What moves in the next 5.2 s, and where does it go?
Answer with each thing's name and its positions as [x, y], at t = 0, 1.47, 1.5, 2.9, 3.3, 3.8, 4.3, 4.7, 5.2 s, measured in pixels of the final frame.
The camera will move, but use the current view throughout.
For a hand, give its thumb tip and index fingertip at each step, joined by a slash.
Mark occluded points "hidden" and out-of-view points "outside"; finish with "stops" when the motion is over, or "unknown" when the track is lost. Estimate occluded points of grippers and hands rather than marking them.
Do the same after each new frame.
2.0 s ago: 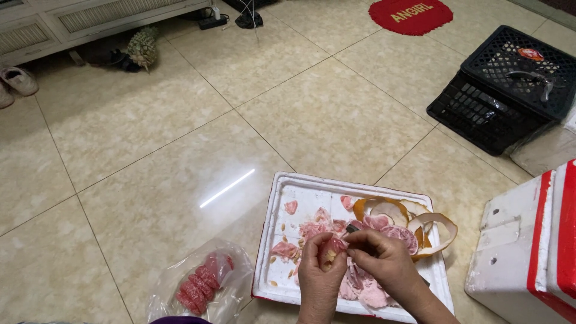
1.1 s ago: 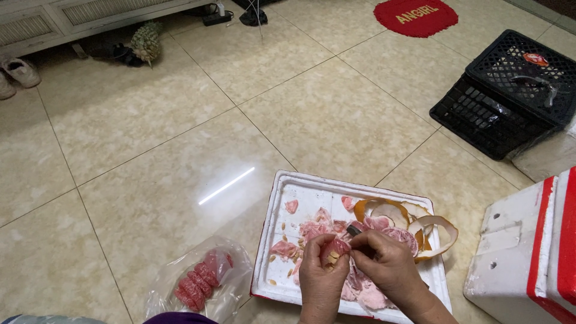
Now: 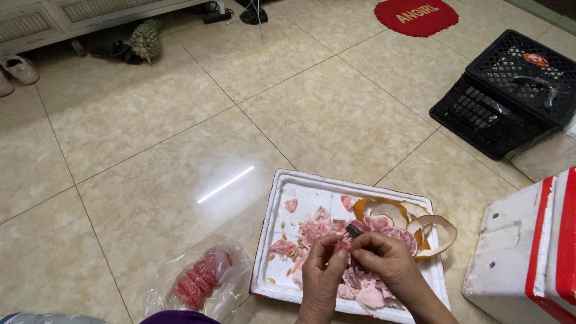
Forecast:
pink pomelo segment: [340, 251] [331, 255] [330, 254] [307, 248] [316, 246] [324, 250] [327, 260] [326, 255] [325, 254]
left hand: [342, 251]/[342, 241] [323, 241]/[328, 235] [320, 240]/[328, 233] [285, 230]/[309, 220] [290, 233]/[310, 219] [306, 230]/[316, 222] [314, 231]/[324, 234] [317, 229]/[321, 233] [316, 225]/[319, 230]
right hand: [353, 253]/[352, 252] [354, 256]/[351, 254] [353, 256]/[348, 254] [332, 258]/[342, 240] [327, 239]/[327, 236] [326, 252]/[324, 242] [331, 249]/[332, 246] stops

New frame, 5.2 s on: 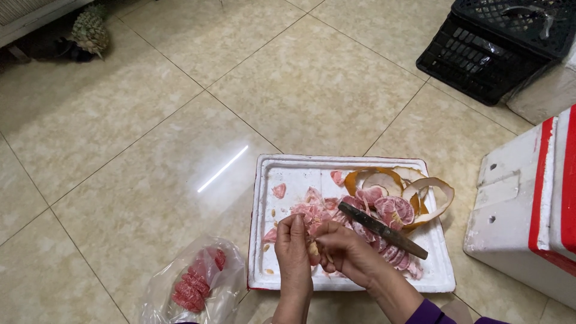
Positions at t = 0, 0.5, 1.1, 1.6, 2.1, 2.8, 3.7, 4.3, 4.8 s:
dark-bladed knife: [383, 229] [383, 229] [383, 229] [383, 229] [376, 227] hidden [327, 303] [316, 300] [332, 263]
pink pomelo segment: [312, 248] [311, 247] [308, 240] [302, 233] [306, 241] [297, 243] [284, 254] [281, 255] [294, 258]
left hand: [298, 219]/[303, 222] [294, 218]/[300, 219] [293, 220]/[299, 220] [279, 219]/[293, 209] [291, 218]/[296, 205] [275, 218]/[298, 216] [254, 238]/[294, 248] [251, 242]/[293, 255] [260, 238]/[286, 231]
right hand: [317, 244]/[317, 238] [319, 247]/[314, 237] [309, 248]/[313, 242] [324, 224]/[324, 228] [376, 239]/[377, 204] [370, 266]/[368, 223] outside/[321, 271] [314, 322]/[304, 269] [341, 281]/[326, 238]

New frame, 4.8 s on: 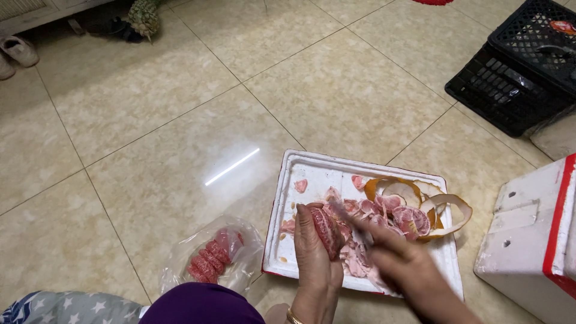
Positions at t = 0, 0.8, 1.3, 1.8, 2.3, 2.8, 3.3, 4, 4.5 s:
dark-bladed knife: [362, 238] [342, 272] [349, 266] [355, 256] [353, 260] [351, 264] [361, 255] [385, 252] [372, 250]
pink pomelo segment: [326, 231] [315, 227] [317, 223] [328, 227] [334, 231] [325, 223] [335, 226] [343, 239] [338, 237]
left hand: [299, 208]/[319, 208] [285, 208]/[319, 228] [289, 215]/[309, 210] [313, 212]/[324, 209] [312, 206]/[333, 211] [301, 213]/[320, 211] [313, 224]/[331, 219] [328, 224]/[343, 218] [338, 236]/[337, 212]
right hand: [369, 255]/[357, 217] [344, 295]/[344, 245] [340, 285]/[335, 234] [353, 275]/[349, 237] [394, 242]/[384, 208] [350, 286]/[350, 230] [354, 277]/[347, 229] [386, 274]/[371, 225] [367, 272]/[357, 228]

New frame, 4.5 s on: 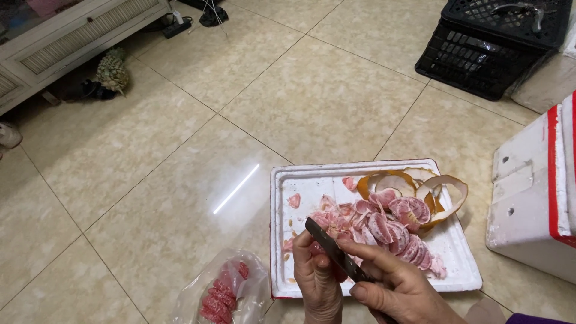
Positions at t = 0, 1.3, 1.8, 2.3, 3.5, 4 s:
dark-bladed knife: [353, 270] hidden hidden hidden [375, 244] [372, 246]
pink pomelo segment: [326, 257] [196, 323] outside outside [208, 319] [208, 319]
left hand: [320, 260]/[321, 230] [178, 313]/[183, 306] outside outside/[192, 323] [226, 227]/[219, 202] [289, 229]/[290, 219]

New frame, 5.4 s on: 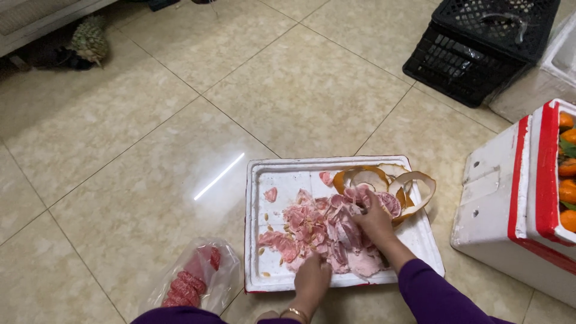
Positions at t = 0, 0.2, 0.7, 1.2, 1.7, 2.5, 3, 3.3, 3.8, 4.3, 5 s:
dark-bladed knife: [371, 232] [370, 263] outside outside [323, 304] [339, 288] [332, 274] [341, 269] [349, 258] [319, 233] [323, 255]
pink pomelo segment with membrane: [347, 227] [339, 226] [319, 225] [308, 249] [292, 247] [304, 265] [310, 274] [313, 275] [311, 273] [272, 252] [279, 251]
left hand: [324, 266]/[324, 263] [321, 218]/[319, 213] [295, 208]/[316, 202] [280, 236]/[305, 230] [272, 239]/[288, 229] [290, 232]/[299, 232] [296, 238]/[308, 237] [311, 244]/[314, 233] [316, 247]/[317, 247] [257, 225]/[282, 233] [259, 227]/[272, 231]
right hand: [349, 216]/[365, 188] [336, 229]/[358, 187] [355, 298]/[349, 239] [342, 323]/[328, 265] [319, 310]/[312, 271] [335, 302]/[332, 238] [327, 288]/[316, 243] [353, 271]/[328, 252] [361, 254]/[338, 232] [314, 242]/[321, 221] [289, 247]/[287, 244]

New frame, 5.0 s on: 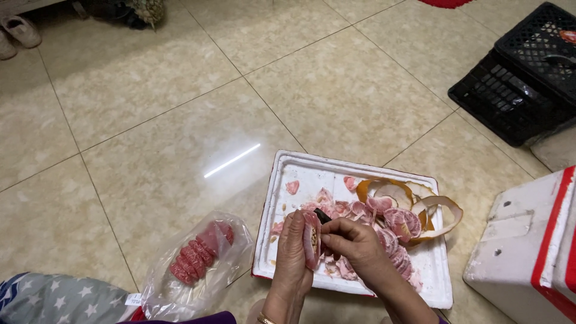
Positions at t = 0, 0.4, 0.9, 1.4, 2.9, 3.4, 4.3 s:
pink pomelo segment with membrane: [311, 239] [323, 247] [335, 236] [298, 229] [321, 243] [312, 226] [334, 230]
left hand: [298, 212]/[308, 219] [314, 218]/[328, 217] [339, 232]/[340, 219] [283, 221]/[295, 197] [318, 222]/[326, 217] [308, 218]/[300, 205] [331, 229]/[328, 214]
right hand: [322, 239]/[319, 235] [337, 237]/[335, 240] [345, 238]/[350, 247] [346, 257]/[347, 267] [384, 201]/[382, 201] [337, 236]/[338, 216] [348, 226]/[344, 214]

